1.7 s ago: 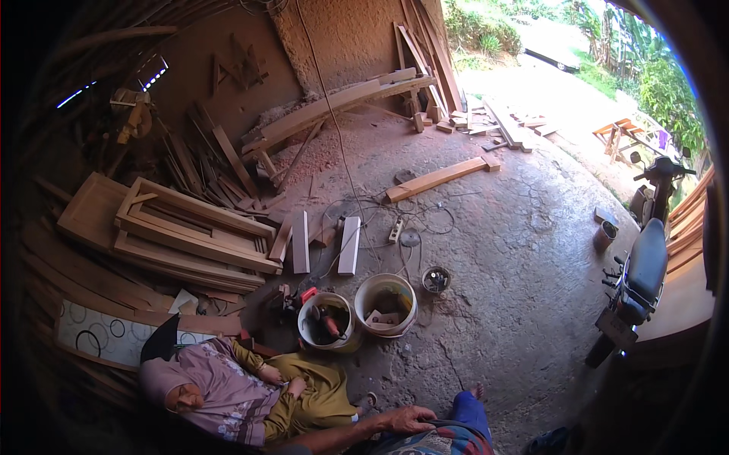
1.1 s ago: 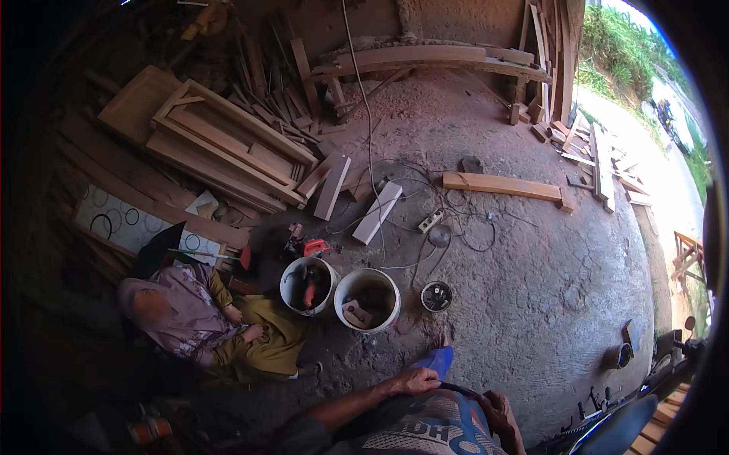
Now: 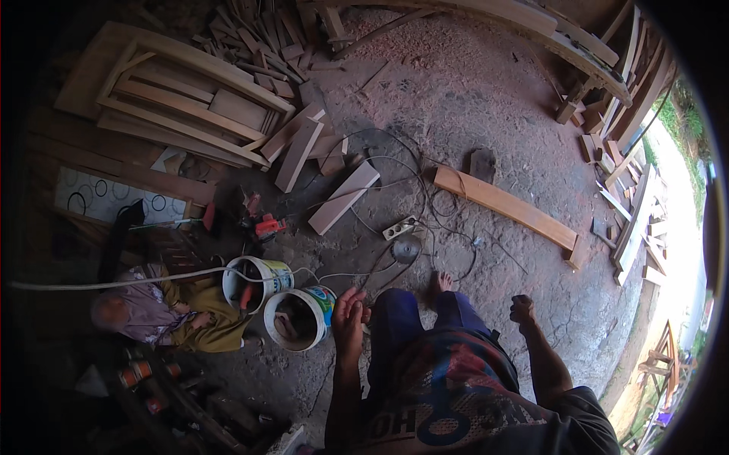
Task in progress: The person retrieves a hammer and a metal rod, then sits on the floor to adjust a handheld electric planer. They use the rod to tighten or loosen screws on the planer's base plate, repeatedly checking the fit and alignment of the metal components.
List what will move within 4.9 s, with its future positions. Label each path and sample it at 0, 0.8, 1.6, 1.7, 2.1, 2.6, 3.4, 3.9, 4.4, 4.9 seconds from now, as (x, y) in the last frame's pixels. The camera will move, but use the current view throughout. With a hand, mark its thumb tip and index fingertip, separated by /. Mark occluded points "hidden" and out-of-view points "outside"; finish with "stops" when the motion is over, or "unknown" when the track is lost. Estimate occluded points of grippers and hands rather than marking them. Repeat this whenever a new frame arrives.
left hand: (356, 301)/(353, 289) (364, 269)/(354, 258) (349, 235)/(347, 237) (347, 238)/(345, 239) (341, 255)/(340, 268) (361, 338)/(362, 337) (345, 274)/(339, 271) (344, 265)/(340, 256) (403, 239)/(399, 222) (402, 233)/(398, 221)
right hand: (512, 297)/(510, 299) (412, 250)/(414, 254) (370, 233)/(368, 233) (365, 230)/(367, 230) (400, 217)/(399, 212) (436, 232)/(438, 228) (421, 240)/(424, 241) (414, 232)/(419, 229) (405, 231)/(411, 228) (404, 228)/(412, 228)

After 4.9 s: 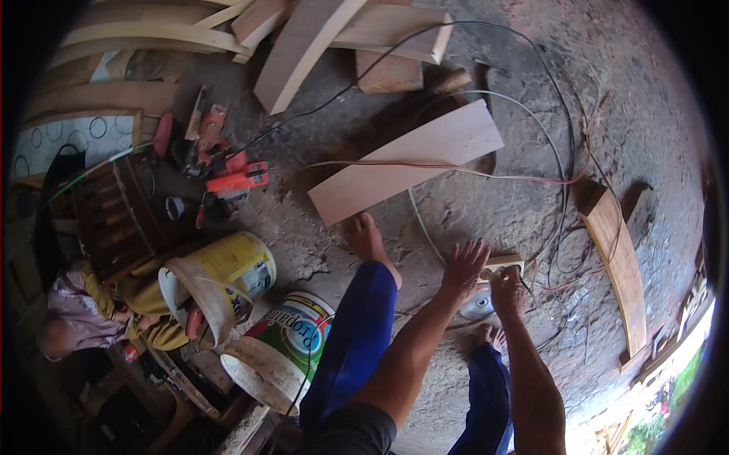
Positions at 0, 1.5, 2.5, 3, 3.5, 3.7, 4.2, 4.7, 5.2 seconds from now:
red and grey electric planer: (231, 184) (266, 229) (568, 430) (575, 340) (572, 326) (572, 325) (572, 325) (572, 325) hidden
left hand: (484, 275)/(487, 248) (249, 239)/(253, 228) (534, 424)/(539, 386) (547, 325)/(541, 309) (537, 326)/(530, 311) (519, 374)/(514, 359) outside outside outside
right hand: (494, 275)/(505, 275) (442, 360)/(450, 348) outside/(568, 431) (578, 372)/(578, 349) (566, 355)/(580, 328) (566, 359)/(579, 339) (540, 436)/(550, 414) outside/(407, 454) (316, 432)/(321, 419)

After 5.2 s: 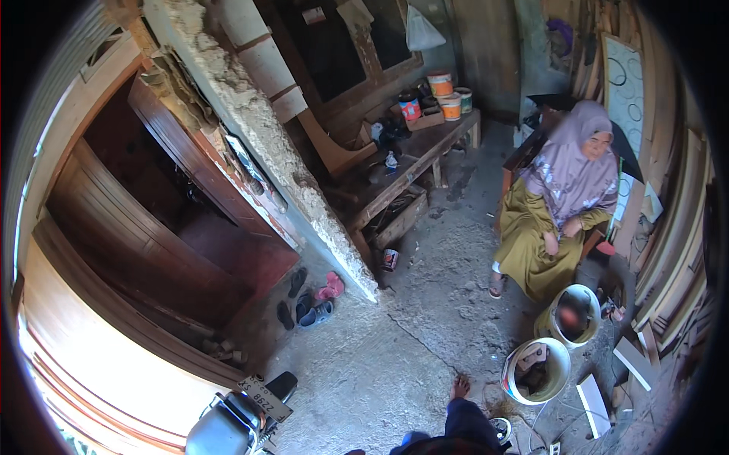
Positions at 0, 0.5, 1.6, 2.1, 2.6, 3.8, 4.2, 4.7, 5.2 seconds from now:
white plastic case: hidden hidden (378, 189) (393, 183) (426, 210) (388, 231) (386, 234) (391, 247) (407, 254)
small dark flat metal piece: hidden hidden (362, 218) (363, 217) hidden (398, 241) (392, 242) (397, 249) (402, 255)
left hand: (365, 450)/(366, 448) (379, 374)/(380, 379) (409, 250)/(408, 254) (365, 223)/(358, 219) (365, 229)/(362, 224) (387, 240)/(391, 241) (385, 237)/(384, 241) (384, 244)/(385, 248) (398, 253)/(400, 255)
right hand: (499, 412)/(501, 410) (482, 290)/(480, 290) (380, 189)/(373, 188) (403, 186)/(394, 174) (430, 216)/(427, 202) (396, 238)/(392, 229) (395, 237)/(388, 229) (382, 222)/(378, 217) (381, 227)/(375, 219)

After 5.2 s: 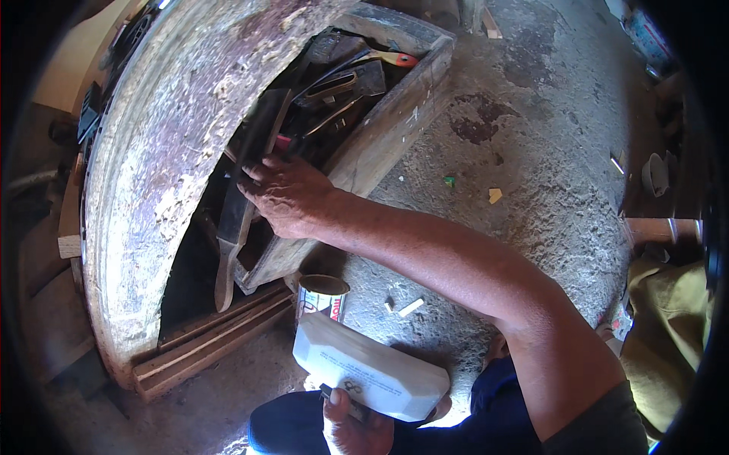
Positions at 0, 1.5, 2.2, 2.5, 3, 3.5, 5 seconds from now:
white plastic case: (370, 370) (406, 366) hidden hidden hidden hidden outside
small dark flat metal piece: (347, 404) (363, 398) hidden hidden hidden hidden hidden
left hand: (330, 395)/(343, 368) (356, 391)/(372, 392) unknown
right hand: (270, 208)/(245, 179) (305, 62)/(305, 53) outside unknown

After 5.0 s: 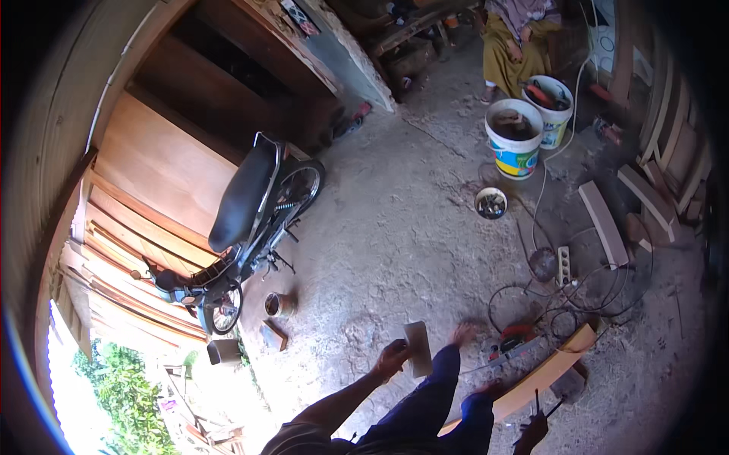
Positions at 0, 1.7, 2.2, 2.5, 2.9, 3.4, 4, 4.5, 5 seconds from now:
red and grey electric planer: (515, 339) (515, 339) (515, 339) (515, 339) (515, 339) (512, 344) (482, 343) (469, 349) (473, 354)
white plastic case: (418, 348) (439, 337) stops
metal T-handle socket wrench: (540, 412) (538, 331) (540, 351) (543, 355) (550, 347) (557, 339) (534, 341) (510, 358) (518, 354)
small dark flat metal piece: hidden (437, 326) (535, 374) hidden hidden hidden hidden hidden hidden
left hand: (412, 348)/(411, 344) (443, 331)/(440, 319) (532, 381)/(543, 373) (527, 387)/(537, 379) (534, 370)/(541, 360) (520, 341)/(519, 329) (476, 336)/(472, 332) (463, 345)/(455, 344) (470, 350)/(456, 344)
right hand: (527, 417)/(532, 413) (545, 342)/(544, 333) (531, 361)/(532, 353) (540, 370)/(539, 360) (551, 367)/(552, 357) (558, 359)/(558, 349) (543, 354)/(541, 345) (524, 354)/(526, 352) (529, 346)/(533, 347)

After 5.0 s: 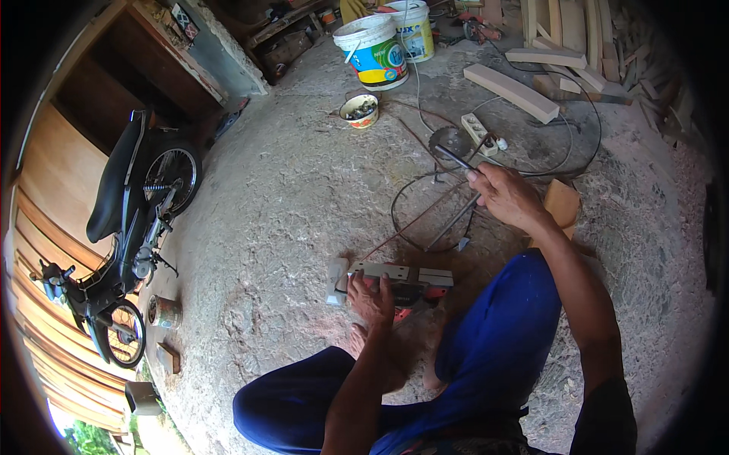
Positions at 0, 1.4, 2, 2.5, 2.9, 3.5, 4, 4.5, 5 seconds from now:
metal T-handle socket wrench: (462, 212) (458, 219) (465, 223) (456, 219) (456, 212) (444, 207) (438, 211) (435, 199) (418, 206)
left hand: (390, 279)/(362, 275) (402, 311)/(416, 290) (403, 314)/(418, 293) (429, 199)/(432, 199) (438, 163)/(442, 168) (420, 163)/(427, 163) (435, 245)/(439, 245) (434, 254)/(443, 240) (424, 257)/(426, 250)
right hand: (471, 175)/(482, 186) (465, 176)/(472, 188) (472, 183)/(477, 195) (459, 181)/(469, 184) (456, 181)/(467, 185) (446, 181)/(456, 179) (439, 178)/(442, 170) (425, 216)/(433, 211) (406, 225)/(407, 225)

